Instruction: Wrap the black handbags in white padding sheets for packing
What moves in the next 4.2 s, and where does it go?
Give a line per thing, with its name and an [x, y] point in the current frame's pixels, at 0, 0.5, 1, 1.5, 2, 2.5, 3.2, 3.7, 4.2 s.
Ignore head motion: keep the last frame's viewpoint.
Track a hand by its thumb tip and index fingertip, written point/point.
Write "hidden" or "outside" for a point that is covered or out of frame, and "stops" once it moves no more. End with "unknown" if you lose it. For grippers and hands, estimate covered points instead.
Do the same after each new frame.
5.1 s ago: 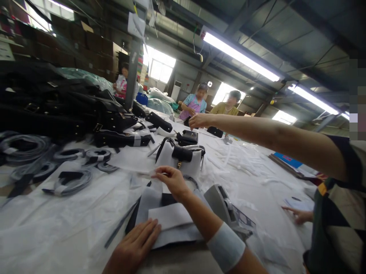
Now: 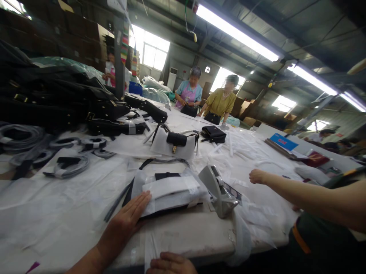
white padding strip: hidden hidden hidden [143, 238] [141, 237] [145, 218] [149, 199] [154, 200] [159, 196]
left hand: [145, 215]/[151, 197] [144, 214]/[151, 198] [147, 222]/[153, 203] [144, 216]/[149, 203] [137, 221]/[150, 208] [132, 222]/[149, 209] [130, 222]/[148, 213] [135, 223]/[152, 213] [143, 223]/[150, 205]

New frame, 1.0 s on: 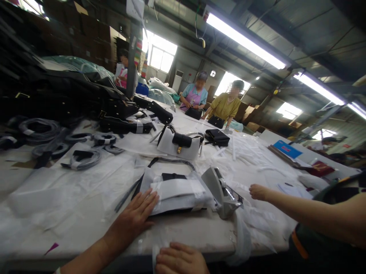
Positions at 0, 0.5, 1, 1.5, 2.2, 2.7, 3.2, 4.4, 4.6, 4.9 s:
white padding strip: hidden [154, 227] [151, 226] [154, 210] [156, 194] [160, 196] [167, 191] [167, 196] [163, 195] [167, 201]
left hand: [153, 215]/[160, 198] [151, 210]/[157, 198] [145, 213]/[157, 202] [140, 214]/[157, 203] [139, 214]/[155, 207] [144, 215]/[159, 207] [151, 215]/[157, 199] [149, 222]/[163, 208] stops

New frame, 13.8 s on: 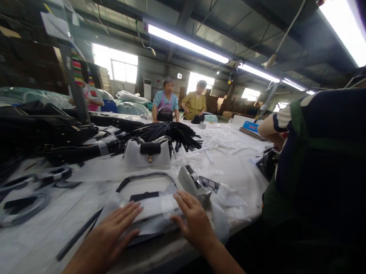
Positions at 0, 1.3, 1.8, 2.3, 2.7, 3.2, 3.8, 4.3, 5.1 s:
black handbag in white padding: [148, 212] [136, 207] [136, 207] [136, 207] [136, 207] [141, 213] [139, 209] [122, 202] [110, 233]
coiled black strap with white wrap: [56, 175] [56, 175] [55, 175] [65, 161] [128, 172] [148, 187] [154, 187] [148, 162] [132, 186]
left hand: [139, 239]/[146, 211] [62, 229]/[75, 226] [58, 176]/[57, 172] [59, 160]/[66, 158] [122, 181]/[129, 173] [139, 173]/[137, 173] [138, 159]/[133, 168] [143, 155]/[131, 159] [120, 183]/[126, 173]

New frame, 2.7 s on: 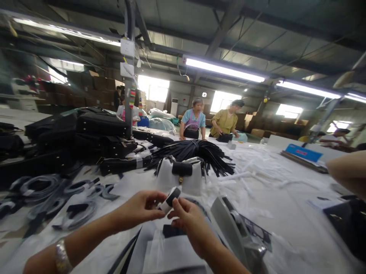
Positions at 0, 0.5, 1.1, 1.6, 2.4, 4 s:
black handbag in white padding: [172, 251] [169, 248] [171, 246] [166, 243] outside outside
coiled black strap with white wrap: [170, 201] [185, 221] [193, 224] [201, 201] [182, 229] [185, 253]
left hand: [166, 214]/[170, 202] [171, 197]/[169, 196] [176, 185]/[170, 192] [200, 194]/[184, 195] [181, 232]/[177, 210] [178, 250]/[174, 232]
right hand: [173, 198]/[166, 202] [194, 210]/[187, 219] [205, 221]/[193, 221] [222, 202]/[205, 193] [193, 237]/[180, 226] [187, 264]/[181, 231]

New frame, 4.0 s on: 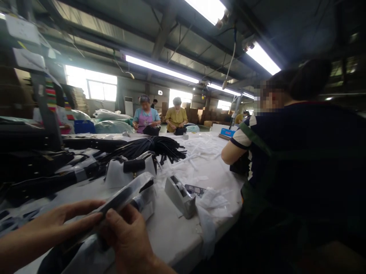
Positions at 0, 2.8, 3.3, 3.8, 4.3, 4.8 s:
black handbag in white padding: [97, 251] hidden [86, 246] [80, 253] [78, 258] [69, 263]
coiled black strap with white wrap: [117, 215] hidden [112, 195] [112, 200] [113, 200] [108, 207]
brown paper strip: hidden outside [123, 211] [101, 215] [92, 203] [89, 204]
right hand: [106, 213]/[111, 202] outside [125, 212]/[128, 215] [101, 210]/[95, 205] [99, 208]/[93, 206] [101, 215]/[95, 209]

